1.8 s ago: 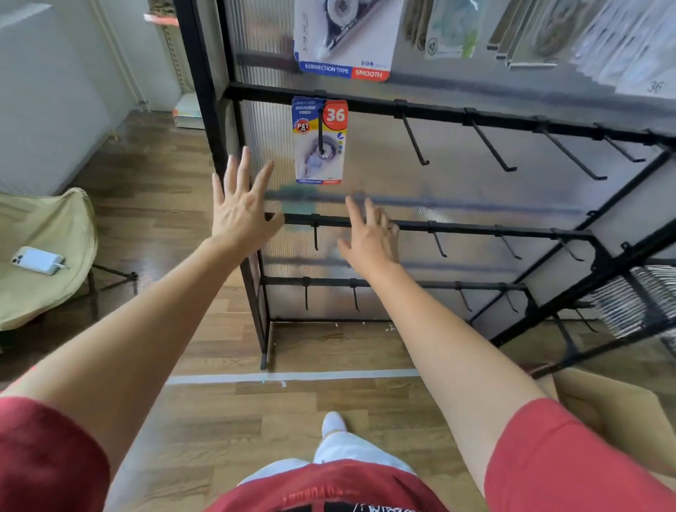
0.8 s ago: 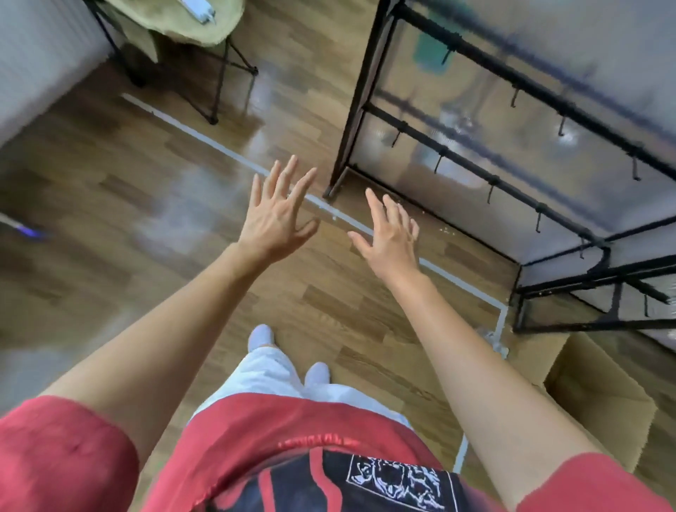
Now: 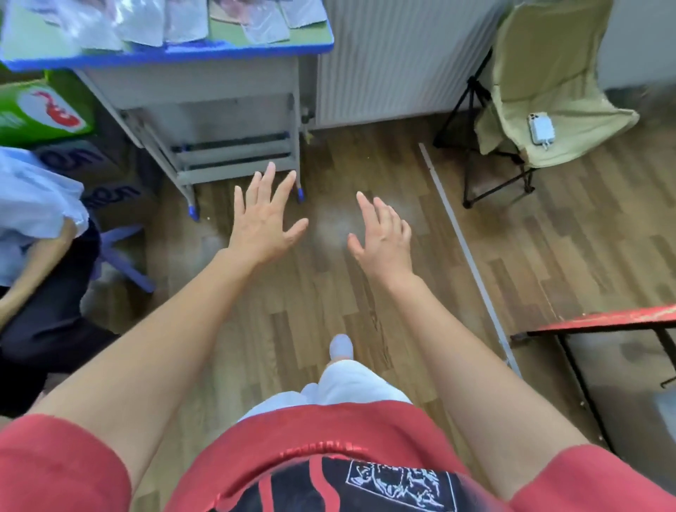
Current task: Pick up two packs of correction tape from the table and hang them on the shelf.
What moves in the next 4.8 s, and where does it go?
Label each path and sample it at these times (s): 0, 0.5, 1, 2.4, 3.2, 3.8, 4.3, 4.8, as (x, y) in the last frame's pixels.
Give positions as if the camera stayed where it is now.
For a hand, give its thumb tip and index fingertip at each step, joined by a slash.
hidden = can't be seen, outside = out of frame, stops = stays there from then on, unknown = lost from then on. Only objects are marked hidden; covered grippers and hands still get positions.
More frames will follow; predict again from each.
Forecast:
white correction tape pack: (264, 22) (264, 22) (264, 22) (263, 55) (362, 236) outside outside outside
white correction tape pack: (137, 19) (137, 19) (137, 19) (169, 56) (306, 168) (460, 398) outside outside
left hand: (302, 215)/(288, 168) (256, 74)/(233, 26) (173, 5)/outside (188, 64)/(166, 23) (298, 196)/(315, 159) (438, 437)/(484, 403) outside outside
right hand: (352, 232)/(363, 193) (312, 80)/(317, 47) (246, 17)/outside (246, 73)/(271, 40) (332, 240)/(378, 227) outside outside outside

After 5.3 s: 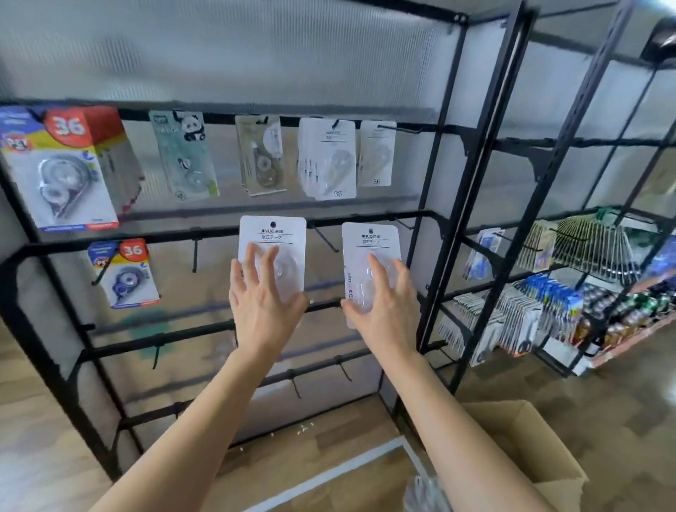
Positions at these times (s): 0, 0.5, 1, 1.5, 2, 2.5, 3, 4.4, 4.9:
white correction tape pack: (372, 272) (388, 215) (421, 170) (416, 161) (384, 153) (386, 151) (384, 145) (384, 145) hidden
white correction tape pack: (271, 266) (317, 203) (347, 182) (355, 181) (354, 180) (354, 181) (396, 176) (412, 159) (385, 153)
left hand: (298, 295)/(274, 249) (337, 229)/(317, 192) (362, 208)/(343, 177) (364, 208)/(349, 176) (361, 208)/(346, 176) (359, 212)/(348, 175) (401, 209)/(384, 171) (361, 179)/(347, 156) (360, 181)/(346, 157)
right hand: (345, 296)/(372, 252) (365, 241)/(385, 206) (396, 193)/(419, 164) (397, 184)/(411, 156) (368, 175)/(382, 145) (374, 177)/(385, 149) (383, 197)/(384, 178) (415, 163)/(415, 154) (386, 155)/(389, 160)

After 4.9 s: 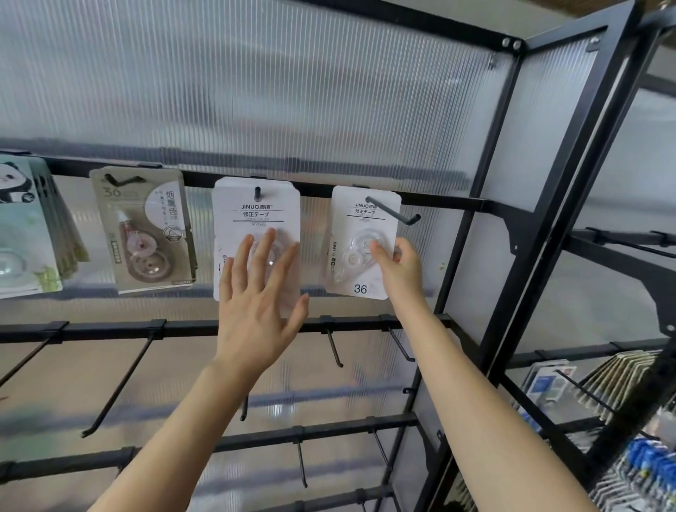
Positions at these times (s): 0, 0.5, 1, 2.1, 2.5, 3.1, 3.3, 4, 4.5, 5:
left hand: (304, 291)/(289, 245) (304, 292)/(289, 247) (299, 398)/(283, 335) unknown
right hand: (371, 241)/(376, 250) (373, 270)/(405, 251) (337, 396)/(363, 336) unknown

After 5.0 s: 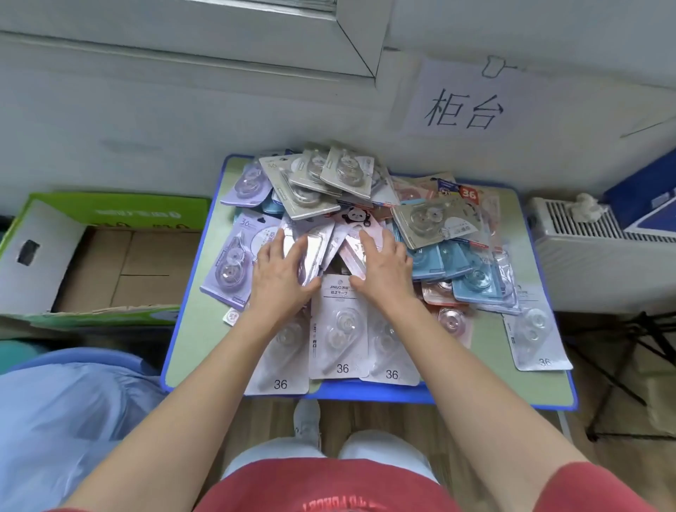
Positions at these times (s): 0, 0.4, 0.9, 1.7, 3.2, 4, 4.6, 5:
purple correction tape pack: (298, 249) (326, 295) (429, 445) outside hidden hidden hidden hidden
pink panda correction tape pack: (362, 243) (394, 293) (499, 444) outside hidden hidden hidden hidden
left hand: (317, 275)/(301, 234) (343, 324)/(322, 276) (436, 479)/(425, 419) outside unknown
right hand: (351, 274)/(364, 227) (383, 331)/(400, 284) (473, 491)/(507, 438) outside unknown

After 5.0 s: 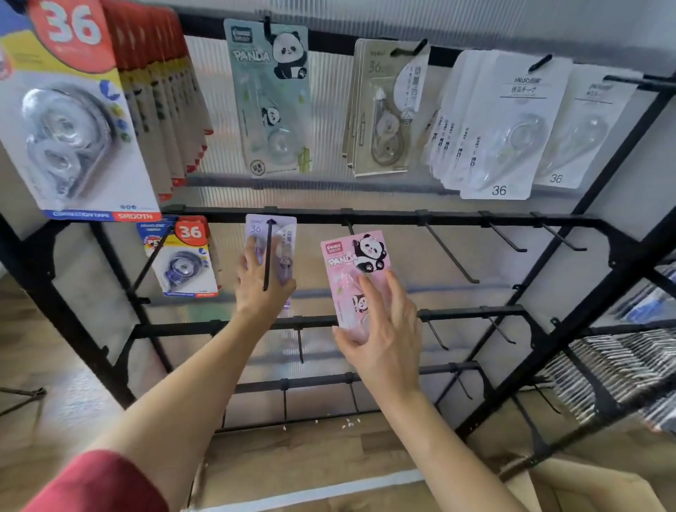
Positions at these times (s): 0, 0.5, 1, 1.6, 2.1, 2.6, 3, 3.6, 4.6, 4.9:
pink panda correction tape pack: (359, 283) (360, 282) (385, 322) (371, 310) (357, 275) (350, 252) (339, 240) (339, 240) (339, 240) hidden
left hand: (289, 279)/(273, 234) (283, 286)/(257, 239) (293, 317)/(272, 256) (298, 317)/(279, 261) (294, 313)/(279, 267) (287, 306)/(277, 259) (288, 318)/(276, 266) (322, 462)/(304, 395) unknown
right hand: (337, 325)/(362, 272) (332, 328)/(361, 273) (350, 375)/(385, 325) (343, 365)/(372, 311) (331, 314)/(357, 268) (325, 287)/(349, 242) (339, 300)/(355, 256) (368, 467)/(380, 402) unknown

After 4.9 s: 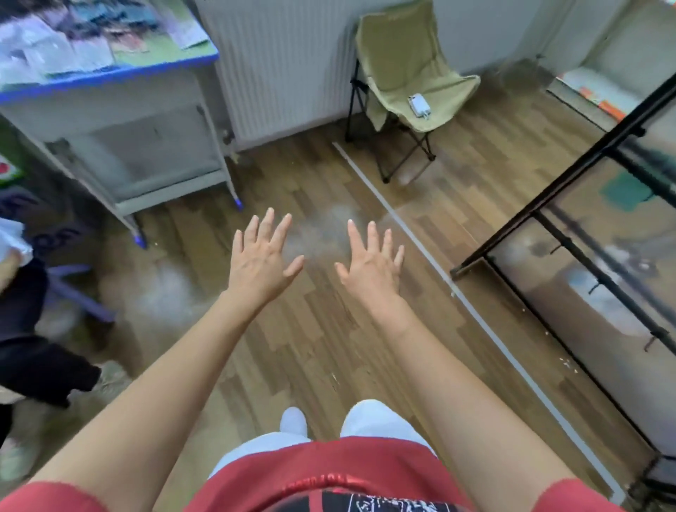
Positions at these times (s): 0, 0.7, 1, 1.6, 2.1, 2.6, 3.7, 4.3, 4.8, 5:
beige correction tape pack: hidden outside outside outside outside outside outside (49, 12) (145, 48) (189, 73)
beige correction tape pack: hidden outside outside outside outside outside outside (115, 34) (200, 88) (244, 122)
left hand: (302, 252)/(286, 210) (162, 140)/(132, 109) (135, 103)/(104, 75) (58, 27)/(28, 2) outside outside outside (60, 28)/(46, 1) (148, 68)/(152, 40) (191, 95)/(200, 67)
right hand: (337, 260)/(354, 216) (197, 135)/(194, 98) (174, 97)/(169, 64) (105, 24)/outside outside outside (82, 9)/outside (92, 46)/(102, 22) (171, 92)/(193, 72) (211, 123)/(239, 104)

